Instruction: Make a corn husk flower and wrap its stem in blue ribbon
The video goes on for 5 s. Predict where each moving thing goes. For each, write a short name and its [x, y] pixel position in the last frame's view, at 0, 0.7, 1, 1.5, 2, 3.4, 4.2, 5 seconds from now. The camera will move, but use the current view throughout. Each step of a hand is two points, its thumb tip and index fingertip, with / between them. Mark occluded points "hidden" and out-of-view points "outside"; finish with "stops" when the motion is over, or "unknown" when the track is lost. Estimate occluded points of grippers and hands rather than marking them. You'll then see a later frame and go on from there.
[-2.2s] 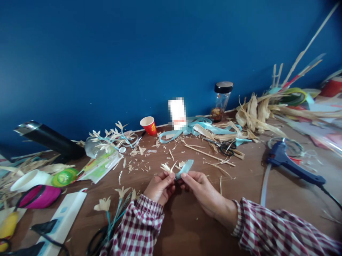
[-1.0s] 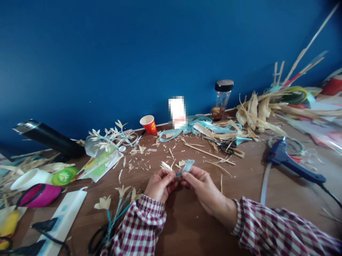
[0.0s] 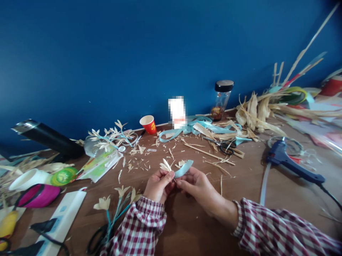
short light blue ribbon: [184, 169] [185, 169] [185, 167] [188, 167] [188, 170] [188, 176] [188, 169] [186, 167]
left hand: [175, 172]/[168, 175] [176, 172]/[173, 171] [177, 172]/[172, 171] [176, 172]/[173, 171] [177, 173]/[173, 172] [177, 175]/[170, 172] [177, 175]/[172, 174] [178, 174]/[172, 161]
right hand: [177, 182]/[177, 175] [180, 177]/[181, 172] [180, 175]/[180, 172] [181, 173]/[180, 180] [181, 175]/[182, 183] [178, 184]/[179, 178] [178, 177]/[181, 183] [182, 173]/[180, 174]

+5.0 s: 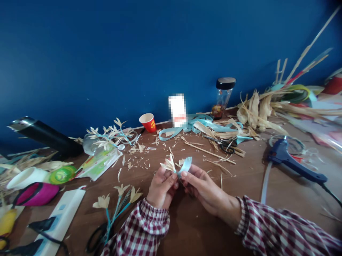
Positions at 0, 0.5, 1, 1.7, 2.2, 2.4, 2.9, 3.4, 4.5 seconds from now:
short light blue ribbon: [186, 166] [188, 169] [189, 166] [189, 170] [188, 174] [190, 170] [189, 169] [191, 177] [193, 173]
left hand: [178, 173]/[172, 160] [177, 172]/[170, 167] [177, 171]/[176, 169] [178, 173]/[177, 176] [179, 175]/[180, 176] [179, 175]/[179, 175] stops
right hand: [183, 172]/[180, 173] [178, 178]/[179, 177] [181, 173]/[181, 171] [181, 175]/[181, 181] [183, 179]/[183, 184] [183, 177]/[183, 184] [177, 178]/[178, 179] [180, 175]/[178, 177] [181, 177]/[186, 173]

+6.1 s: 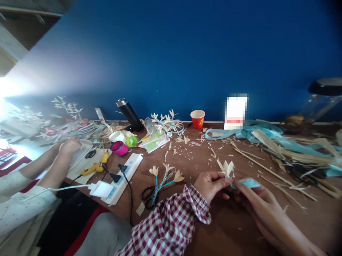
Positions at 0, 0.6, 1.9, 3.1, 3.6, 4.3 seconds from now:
corn husk flower on thin stem: [227, 170] [227, 172] [216, 167] [234, 182] [232, 180] [233, 177]
short light blue ribbon: [249, 184] [250, 189] [228, 180] [252, 201] [248, 197] [248, 198]
left hand: [234, 181]/[236, 182] [235, 182]/[231, 182] [223, 175]/[215, 174] [243, 198]/[232, 194] [241, 192]/[229, 190] [237, 194]/[229, 194]

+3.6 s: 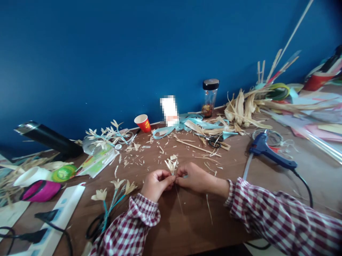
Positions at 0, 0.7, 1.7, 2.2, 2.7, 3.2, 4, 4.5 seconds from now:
short light blue ribbon: [184, 176] [183, 177] [177, 179] [178, 179] [178, 178] [178, 178] [181, 179] [185, 180]
left hand: [177, 175]/[172, 178] [175, 178]/[173, 181] [173, 184]/[176, 182] [173, 181]/[177, 180] [173, 184]/[176, 179] [173, 185]/[176, 179] [172, 185]/[176, 179] [172, 185]/[176, 185]
right hand: [177, 180]/[178, 185] [178, 178]/[177, 181] [186, 185]/[181, 182] [187, 184]/[180, 181] unknown

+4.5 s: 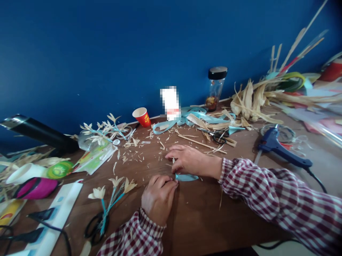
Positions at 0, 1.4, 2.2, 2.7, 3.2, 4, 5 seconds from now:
short light blue ribbon: [187, 178] [180, 177] [186, 175] [187, 175] [181, 176] [177, 177] [181, 178]
left hand: [174, 183]/[177, 184] [174, 184]/[177, 185] [174, 183]/[179, 177] [175, 185]/[179, 180] [175, 185]/[176, 182] [172, 184]/[174, 183] [176, 191]/[177, 184]
right hand: [175, 173]/[174, 174] [186, 178]/[184, 178] [191, 179]/[191, 178] [192, 178]/[189, 177] [189, 180]/[187, 178] [183, 178]/[177, 180] [185, 176]/[178, 177]

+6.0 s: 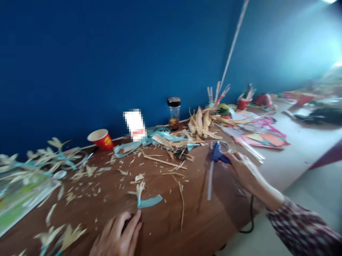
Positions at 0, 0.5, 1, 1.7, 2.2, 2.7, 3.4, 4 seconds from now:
short light blue ribbon: [150, 202] [149, 203] [140, 207] [140, 207] [141, 207] [141, 206] stops
blue hot glue gun: [220, 154] [190, 181] [161, 202] [161, 201] [161, 201] hidden hidden [164, 193]
right hand: [227, 162]/[224, 154] [195, 188]/[197, 195] [170, 208]/[175, 218] [169, 206]/[169, 204] [168, 206]/[169, 208] unknown

